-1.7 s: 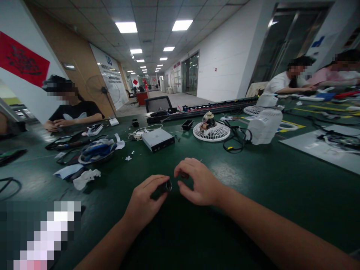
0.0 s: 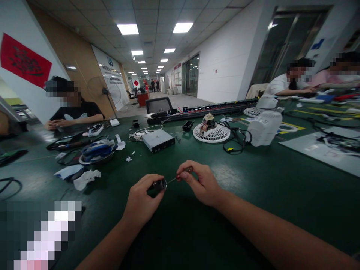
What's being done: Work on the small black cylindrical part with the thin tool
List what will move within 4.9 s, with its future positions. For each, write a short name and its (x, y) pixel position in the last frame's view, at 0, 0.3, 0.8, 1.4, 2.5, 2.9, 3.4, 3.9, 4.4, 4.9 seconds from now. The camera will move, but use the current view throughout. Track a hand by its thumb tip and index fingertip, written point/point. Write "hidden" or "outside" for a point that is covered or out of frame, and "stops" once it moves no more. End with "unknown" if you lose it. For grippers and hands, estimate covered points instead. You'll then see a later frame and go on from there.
small black cylindrical part: (158, 186) (158, 186) (156, 186) (156, 187) (160, 187) (161, 188) (163, 192) (165, 194) (163, 189) (160, 184)
thin red-handled screwdriver: (179, 176) (178, 176) (179, 176) (200, 170) (184, 173) (184, 175) (192, 166) (195, 166) stops
left hand: (162, 188)/(165, 179) (163, 188)/(165, 179) (161, 186)/(165, 176) (158, 187)/(165, 176) (164, 189)/(169, 176) (166, 191)/(169, 176) (170, 195)/(172, 176) (170, 198)/(176, 180) (165, 190)/(170, 175) (160, 187)/(163, 177)
right hand: (181, 173)/(178, 175) (179, 173)/(176, 174) (179, 174)/(178, 176) (173, 189)/(170, 178) (176, 172)/(173, 175) (175, 175)/(170, 173) (173, 185)/(171, 187) (175, 189)/(176, 185) (172, 183)/(174, 183) (166, 192)/(166, 170)

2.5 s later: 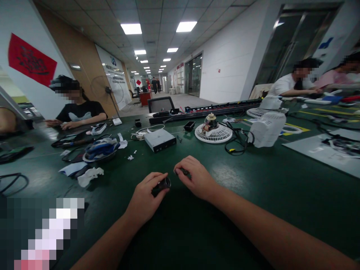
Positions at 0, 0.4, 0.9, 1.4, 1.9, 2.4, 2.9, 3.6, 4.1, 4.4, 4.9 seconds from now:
small black cylindrical part: (161, 186) (162, 186) (164, 190) (166, 192) (164, 188) (161, 183) (175, 174) (174, 175) (165, 180) (157, 181) (156, 180)
thin red-handled screwdriver: (185, 173) (185, 174) (193, 165) (196, 166) (199, 167) (197, 168) (201, 164) (200, 164) (198, 166) (191, 168) (176, 174)
left hand: (165, 188)/(170, 175) (167, 190)/(170, 175) (171, 194)/(173, 175) (171, 196)/(177, 179) (166, 189)/(171, 174) (161, 186)/(164, 176) (144, 180)/(129, 190) (138, 177)/(135, 176) (164, 185)/(168, 174) (160, 184)/(163, 175) (159, 185)/(159, 177)
right hand: (177, 171)/(174, 174) (176, 175)/(171, 172) (174, 184)/(172, 185) (176, 188)/(177, 184) (173, 182)/(175, 182) (167, 190)/(167, 169) (171, 176)/(172, 173) (170, 178)/(172, 173) (166, 185)/(168, 173) (184, 169)/(173, 166) (179, 173)/(176, 172)

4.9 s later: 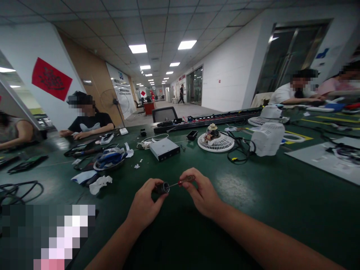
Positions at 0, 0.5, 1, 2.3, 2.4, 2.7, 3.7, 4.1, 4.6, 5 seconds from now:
small black cylindrical part: (161, 188) (161, 189) (162, 189) (171, 202) (171, 202) (172, 202) (160, 190) (159, 192) (159, 194) (161, 194)
thin red-handled screwdriver: (181, 182) (181, 180) (181, 179) hidden hidden (203, 175) (183, 181) stops
small round metal end cap: hidden hidden (185, 197) (177, 200) (178, 200) (178, 201) hidden hidden hidden hidden
left hand: (164, 193)/(164, 185) (164, 193)/(165, 184) (165, 193)/(165, 184) (173, 209)/(176, 199) (173, 209)/(177, 200) (173, 209)/(179, 198) (163, 195)/(164, 184) (163, 194)/(164, 185) (164, 196)/(166, 188) (165, 197)/(167, 188)
right hand: (183, 181)/(180, 180) (184, 178)/(181, 178) (185, 177)/(182, 178) (179, 197)/(180, 194) (179, 198)/(181, 194) (178, 199)/(182, 195) (183, 181)/(183, 179) (183, 179)/(182, 179) stops

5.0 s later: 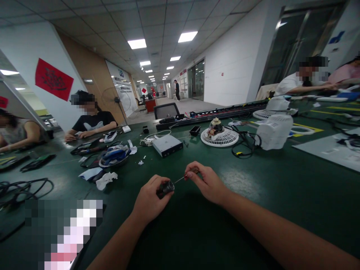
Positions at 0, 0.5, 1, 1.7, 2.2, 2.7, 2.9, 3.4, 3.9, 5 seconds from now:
small black cylindrical part: (165, 189) (166, 188) (167, 189) (164, 187) (164, 187) (173, 196) (173, 196) (174, 196) (173, 197) (166, 188)
thin red-handled screwdriver: (186, 176) (185, 173) (186, 177) (199, 164) (207, 172) (202, 169) (201, 169) (201, 170) (204, 172) (187, 178)
small round metal end cap: hidden hidden hidden (192, 197) (186, 195) (180, 193) (180, 193) (180, 192) (180, 194) hidden
left hand: (170, 192)/(171, 183) (170, 192)/(171, 183) (171, 192)/(173, 182) (168, 189)/(171, 181) (169, 191)/(171, 181) (178, 202)/(181, 190) (179, 202)/(182, 190) (180, 203)/(183, 191) (176, 201)/(180, 191) (170, 192)/(171, 184)
right hand: (187, 172)/(185, 175) (188, 171)/(186, 173) (188, 172)/(186, 176) (196, 164)/(193, 168) (188, 195)/(186, 193) (182, 193)/(179, 192) (181, 193)/(180, 194) (181, 192)/(181, 192) (184, 193)/(183, 189) (189, 174)/(186, 178)

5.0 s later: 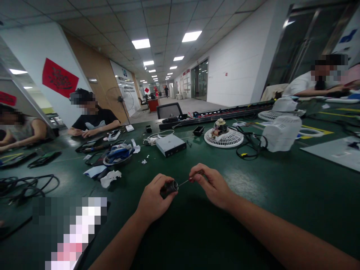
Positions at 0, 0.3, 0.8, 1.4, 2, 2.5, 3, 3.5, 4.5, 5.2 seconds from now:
small black cylindrical part: (169, 188) (169, 188) (169, 188) (168, 188) (169, 189) (168, 188) (170, 190) (173, 193) stops
thin red-handled screwdriver: (191, 178) (191, 176) (191, 176) (189, 177) (188, 179) (217, 174) (207, 175) hidden hidden (201, 171)
left hand: (173, 192)/(174, 184) (172, 191)/(174, 183) (174, 192)/(175, 183) (173, 191)/(174, 182) (173, 192)/(176, 183) (170, 190)/(174, 182) (172, 193)/(176, 185) (178, 199)/(181, 191) (179, 200)/(181, 191) (181, 200)/(183, 191)
right hand: (193, 175)/(190, 178) (194, 172)/(190, 174) (193, 173)/(190, 175) (193, 174)/(190, 175) (189, 177)/(186, 178) (189, 176)/(183, 176) (181, 192)/(180, 189) (180, 195)/(179, 192) (184, 193)/(184, 192) (184, 192)/(181, 190)

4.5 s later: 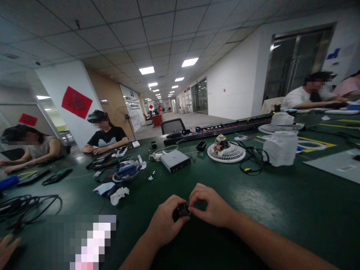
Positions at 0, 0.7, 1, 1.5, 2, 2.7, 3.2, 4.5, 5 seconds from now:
small black cylindrical part: (182, 211) (182, 212) (181, 211) (184, 214) (186, 212) (184, 213) (171, 201) (175, 205) (175, 205)
thin red-handled screwdriver: hidden (206, 187) (207, 186) (210, 185) (215, 183) (212, 184) (203, 186) (193, 195) (194, 192)
left hand: (186, 218)/(188, 208) (188, 218)/(190, 208) (188, 217)/(189, 206) (189, 220)/(192, 208) (188, 218)/(195, 206) (188, 221)/(191, 207) (175, 204)/(176, 195) (180, 208)/(182, 197) (181, 209)/(182, 197)
right hand: (191, 210)/(190, 209) (190, 210)/(188, 207) (192, 207)/(187, 207) (191, 207)/(192, 205) (190, 210)/(195, 204) (188, 214)/(193, 210) (204, 178)/(197, 178) (197, 191)/(193, 193) (197, 190)/(194, 192)

